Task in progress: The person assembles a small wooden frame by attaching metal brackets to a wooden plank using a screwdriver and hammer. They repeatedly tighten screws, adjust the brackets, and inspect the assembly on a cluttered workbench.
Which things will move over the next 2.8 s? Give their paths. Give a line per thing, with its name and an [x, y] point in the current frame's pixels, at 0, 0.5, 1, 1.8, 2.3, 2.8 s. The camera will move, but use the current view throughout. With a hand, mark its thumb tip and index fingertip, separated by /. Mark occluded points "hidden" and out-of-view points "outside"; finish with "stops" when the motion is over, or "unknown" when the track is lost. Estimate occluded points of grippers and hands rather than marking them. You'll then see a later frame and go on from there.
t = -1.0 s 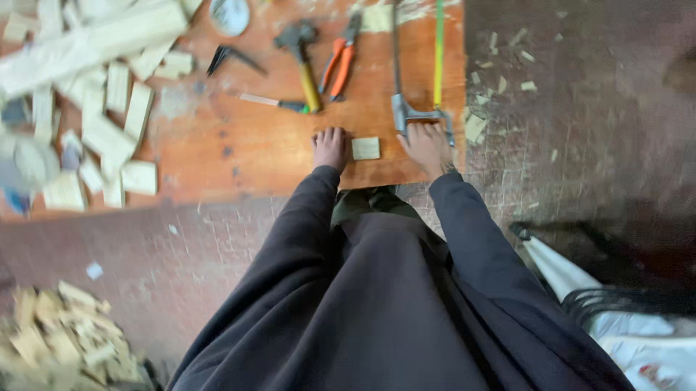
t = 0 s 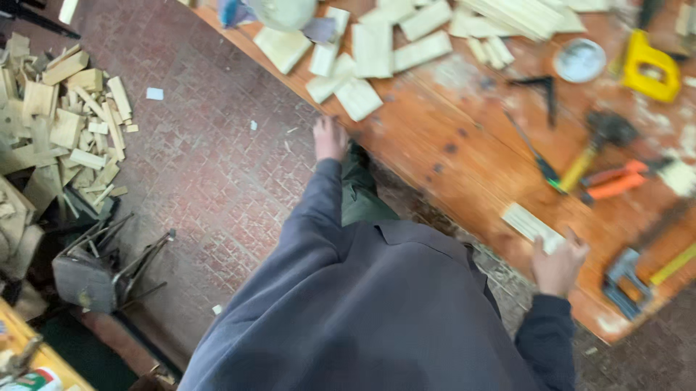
translucent blue ruler: [229, 11] [229, 11] outside outside [402, 73] [423, 107]
green pencil: hidden outside [295, 3] [334, 19] [425, 132] [433, 142]
small pale wooden plank: [534, 228] hidden hidden [410, 74] [410, 74] [404, 52]
left hand: [342, 131]/[337, 122] [274, 45]/[266, 33] [299, 12]/[295, 4] [309, 67]/[308, 63] [389, 124]/[389, 120] [426, 101]/[422, 92]
right hand: [536, 237]/[562, 227] [291, 38]/[297, 29] outside [314, 7]/[323, 16] [407, 109]/[408, 116] [427, 127]/[426, 140]

